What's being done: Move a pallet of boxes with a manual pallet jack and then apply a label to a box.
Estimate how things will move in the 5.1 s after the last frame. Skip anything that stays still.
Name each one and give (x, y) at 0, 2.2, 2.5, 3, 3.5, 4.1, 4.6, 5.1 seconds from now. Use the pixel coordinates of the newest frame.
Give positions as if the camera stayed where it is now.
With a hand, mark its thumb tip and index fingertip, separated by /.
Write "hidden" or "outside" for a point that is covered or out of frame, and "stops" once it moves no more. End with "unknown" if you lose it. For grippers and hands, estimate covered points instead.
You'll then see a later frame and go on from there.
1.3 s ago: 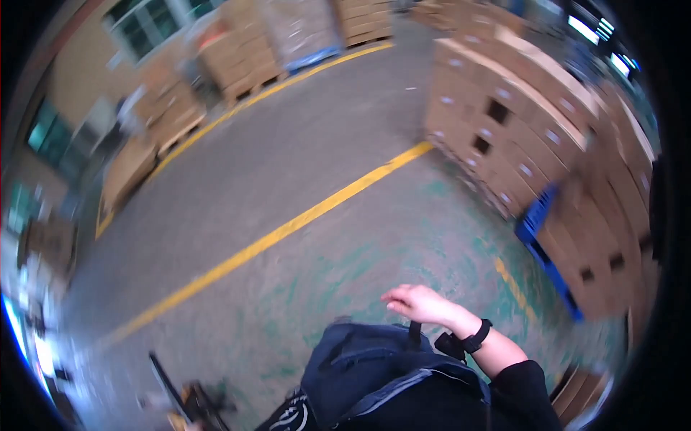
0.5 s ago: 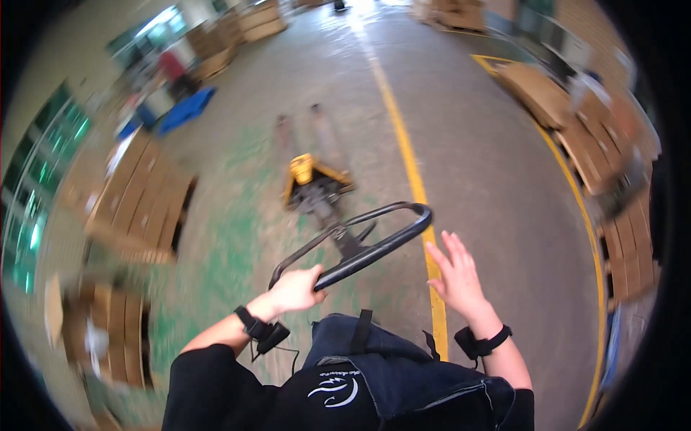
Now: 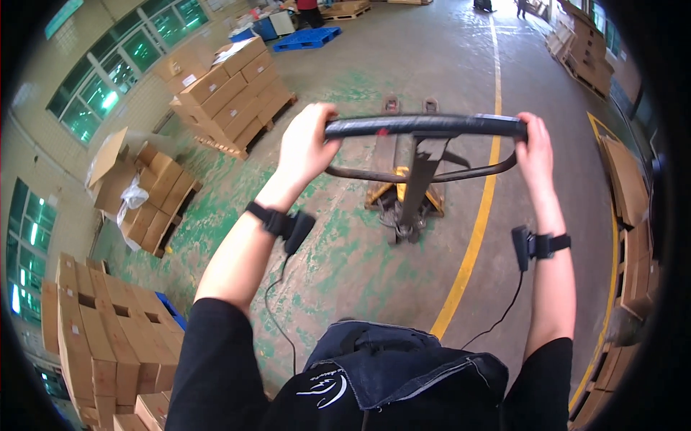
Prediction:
yellow manual pallet jack with black handle: (404, 192) (502, 254) (538, 229) (555, 179) (561, 188) (576, 191) (599, 196) (610, 218)
left hand: (340, 137)/(337, 121) (566, 138)/(560, 128) (577, 122)/(574, 114) (584, 88)/(583, 84) (585, 99)/(586, 95) (600, 123)/(603, 119) (608, 142)/(612, 137) (640, 191)/(645, 188)
right hand: (522, 138)/(522, 122) (615, 319)/(630, 309) (639, 243)/(646, 232) (641, 155)/(643, 150) (622, 127)/(622, 122) (604, 97)/(603, 91) (595, 86)/(596, 83) (602, 91)/(603, 89)

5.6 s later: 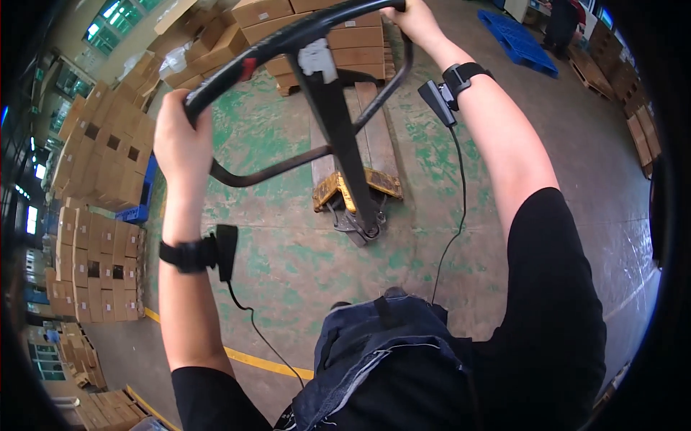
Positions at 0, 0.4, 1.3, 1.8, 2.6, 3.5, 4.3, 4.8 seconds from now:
yellow manual pallet jack with black handle: (354, 192) (362, 226) (353, 258) (309, 303) (338, 255) (311, 300) (328, 289) (308, 302)
wooden pallet stacked with cardboard boxes, topped with an open box and papers: (324, 45) (324, 45) (324, 45) (324, 45) (312, 199) (303, 212) (315, 237) (301, 219)
left hand: (204, 105)/(190, 95) (211, 77)/(199, 68) (269, 121)/(259, 114) (244, 256)/(228, 246) (273, 375)/(273, 366) (269, 364)/(270, 353) (263, 372)/(264, 362) (265, 365)/(266, 355)
right hand: (382, 9)/(392, 4) (452, 48)/(463, 39) (474, 189)/(483, 186) (435, 307)/(450, 308) (327, 395)/(331, 389) (343, 392)/(347, 382) (333, 399)/(337, 391) (340, 396)/(344, 385)

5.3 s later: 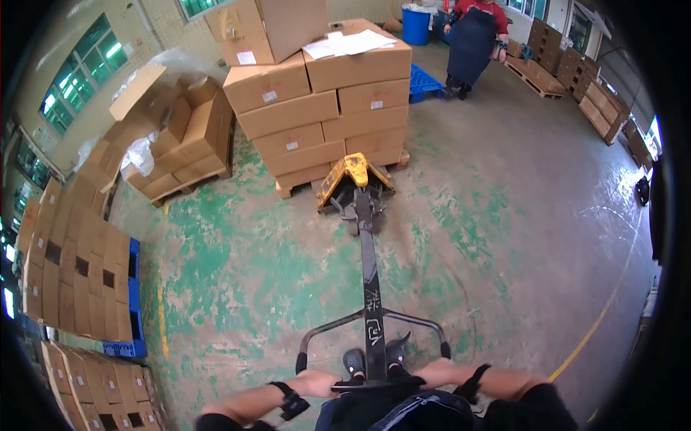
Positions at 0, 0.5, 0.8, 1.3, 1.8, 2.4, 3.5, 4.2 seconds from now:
yellow manual pallet jack with black handle: (357, 183) (359, 185) (369, 187) (361, 181) (352, 186) (356, 193) (430, 187) (488, 151)
wooden pallet stacked with cardboard boxes, topped with an open box and papers: (322, 113) (324, 113) (335, 113) (325, 109) (317, 109) (321, 134) (368, 104) (429, 84)
left hand: (337, 394)/(336, 385) (329, 397)/(328, 387) (330, 386)/(328, 373) (331, 394)/(330, 388) (322, 343)/(319, 331) (320, 371)/(319, 360) (339, 328)/(318, 352) (496, 252)/(492, 289)
right hand: (423, 388)/(419, 380) (418, 390)/(415, 382) (427, 378)/(424, 368) (408, 386)/(407, 381) (451, 336)/(444, 326) (437, 361)/(433, 352) (441, 325)/(439, 317) (523, 211)/(521, 212)

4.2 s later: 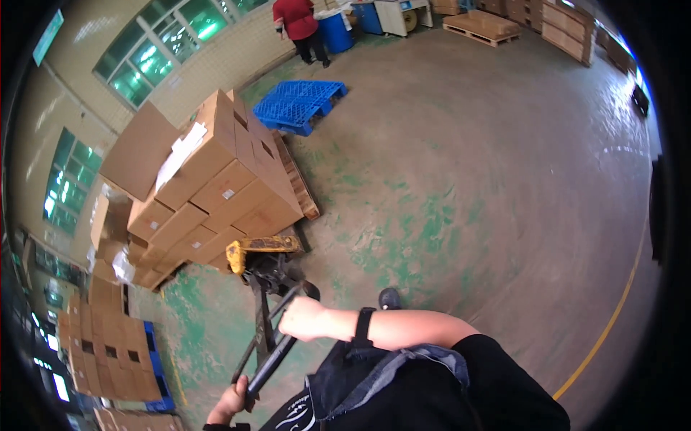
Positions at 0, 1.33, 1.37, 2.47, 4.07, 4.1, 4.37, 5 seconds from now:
yellow manual pallet jack with black handle: (254, 261) (289, 176) (290, 175) (360, 97) (534, 43) (535, 41) (537, 26) (565, 22)
wooden pallet stacked with cardboard boxes, topped with an open box and papers: (216, 185) (253, 112) (255, 111) (299, 54) outside outside outside outside
left hand: (242, 375)/(256, 398) (338, 251)/(354, 269) (340, 248)/(357, 267) (439, 141)/(458, 166) (599, 91)/(605, 107) (600, 88)/(606, 103) (602, 72)/(606, 83) (614, 65)/(618, 75)
right hand: (298, 331)/(299, 330) (355, 184)/(352, 189) (357, 183)/(353, 188) (421, 117)/(417, 120) (569, 69)/(568, 70) (569, 67)/(568, 67) (570, 52)/(568, 51) (584, 47)/(583, 46)

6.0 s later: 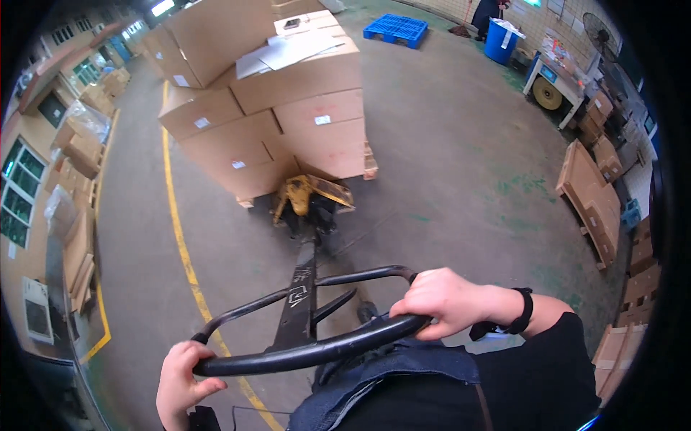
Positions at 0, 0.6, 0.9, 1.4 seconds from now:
yellow manual pallet jack with black handle: (303, 203) (275, 223) (287, 198) (345, 132)
wooden pallet stacked with cardboard boxes, topped with an open box and papers: (270, 113) (235, 121) (251, 100) (310, 59)
left hand: (233, 384)/(209, 358) (142, 137)/(133, 138) (140, 136)/(135, 127) (121, 213)/(103, 206)
right hand: (417, 332)/(399, 316) (323, 53)/(327, 44) (334, 41)/(332, 33) (273, 37)/(277, 29)

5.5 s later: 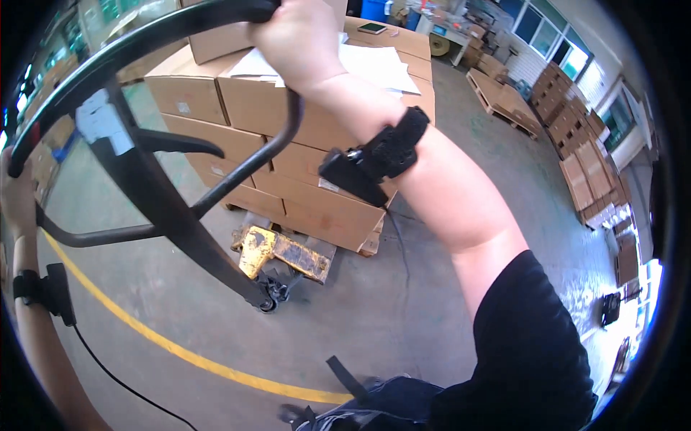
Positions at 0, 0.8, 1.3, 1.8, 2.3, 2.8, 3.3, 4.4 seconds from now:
yellow manual pallet jack with black handle: (270, 256) (192, 279) (180, 272) (162, 245) (167, 205) (215, 175) (281, 165) (365, 173)
wooden pallet stacked with cardboard boxes, topped with an open box and papers: (297, 129) (194, 199) (185, 197) (175, 162) (186, 119) (239, 88) (290, 80) (373, 99)
right hand: (267, 19)/(261, 14) (296, 70)/(295, 66) (257, 171)/(268, 152) (221, 238)/(221, 222) (241, 188)/(242, 169) (350, 122)/(362, 107) (397, 111)/(408, 98) (383, 88)/(387, 85)

